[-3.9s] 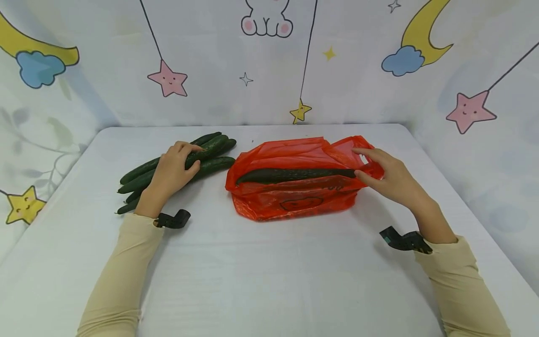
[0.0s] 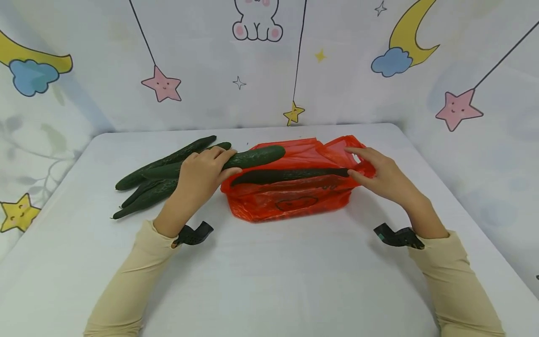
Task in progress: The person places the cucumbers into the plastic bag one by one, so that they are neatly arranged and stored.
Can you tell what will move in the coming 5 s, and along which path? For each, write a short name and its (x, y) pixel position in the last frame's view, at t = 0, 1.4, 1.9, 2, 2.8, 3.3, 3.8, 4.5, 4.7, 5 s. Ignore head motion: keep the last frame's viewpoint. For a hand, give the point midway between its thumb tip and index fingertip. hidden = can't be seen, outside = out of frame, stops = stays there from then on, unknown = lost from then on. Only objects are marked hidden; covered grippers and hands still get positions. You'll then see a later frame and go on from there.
dark green cucumber: (214, 164) (274, 172) (287, 171) (289, 170) (291, 163) stops
left hand: (238, 163) (295, 174) (308, 170) (310, 169) (309, 162) (306, 161) (303, 161) (290, 165) (286, 169) (281, 171)
right hand: (350, 163) (352, 164) (352, 164) (351, 163) (355, 160) (358, 155) (358, 155) (357, 155) stops

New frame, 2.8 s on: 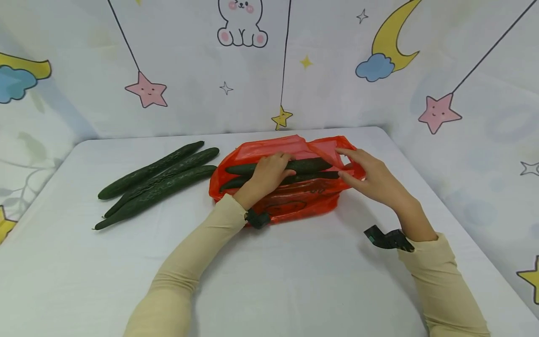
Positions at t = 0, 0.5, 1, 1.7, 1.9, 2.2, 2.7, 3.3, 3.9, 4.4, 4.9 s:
left hand: (297, 166) (294, 165) (291, 165) (277, 169) (274, 173) (269, 175) (254, 166) (216, 165) (193, 173) (192, 178) (190, 178)

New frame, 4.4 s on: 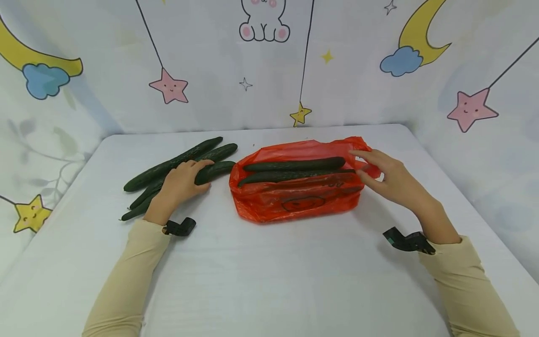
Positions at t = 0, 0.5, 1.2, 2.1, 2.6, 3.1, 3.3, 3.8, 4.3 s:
dark green cucumber: (177, 186) (177, 186) (181, 182) (183, 174) (189, 172) (199, 173) (206, 174) (222, 174) (241, 175)
left hand: (211, 174) (209, 174) (208, 171) (210, 160) (218, 159) (231, 162) (238, 165) (254, 169) (272, 169)

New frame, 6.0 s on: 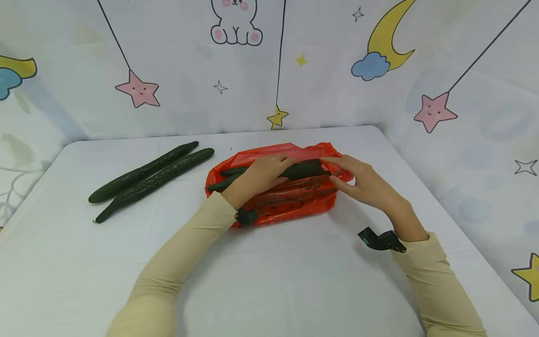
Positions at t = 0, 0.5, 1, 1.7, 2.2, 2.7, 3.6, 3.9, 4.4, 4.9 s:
left hand: (296, 172) (308, 172) (303, 172) (285, 177) (275, 179) (265, 182) (231, 171) (222, 168) (205, 162) (191, 161)

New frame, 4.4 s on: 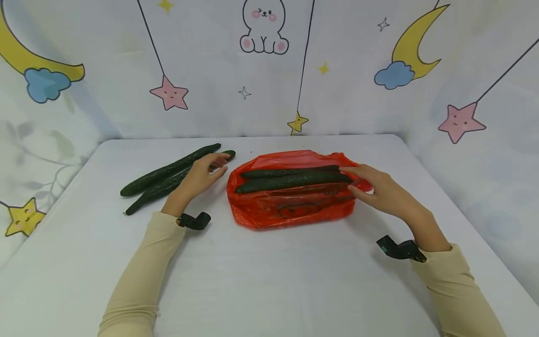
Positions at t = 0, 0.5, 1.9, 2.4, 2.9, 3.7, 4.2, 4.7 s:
dark green cucumber: (179, 180) (179, 180) (179, 178) (182, 176) (184, 174) (191, 164) (196, 161) (202, 159)
left hand: (228, 163) (215, 162) (198, 168) (200, 165) (202, 164) (209, 158) (214, 156) (222, 156)

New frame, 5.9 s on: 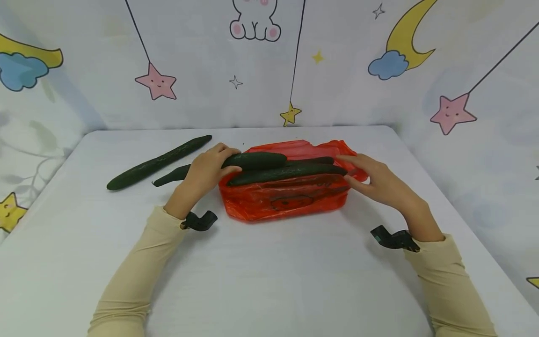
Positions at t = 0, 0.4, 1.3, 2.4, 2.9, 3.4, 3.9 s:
dark green cucumber: (220, 165) (233, 163) (261, 159) (288, 157) (291, 159) (291, 161) (290, 163)
left hand: (241, 162) (255, 162) (281, 159) (307, 158) (310, 158) (307, 159) (302, 161)

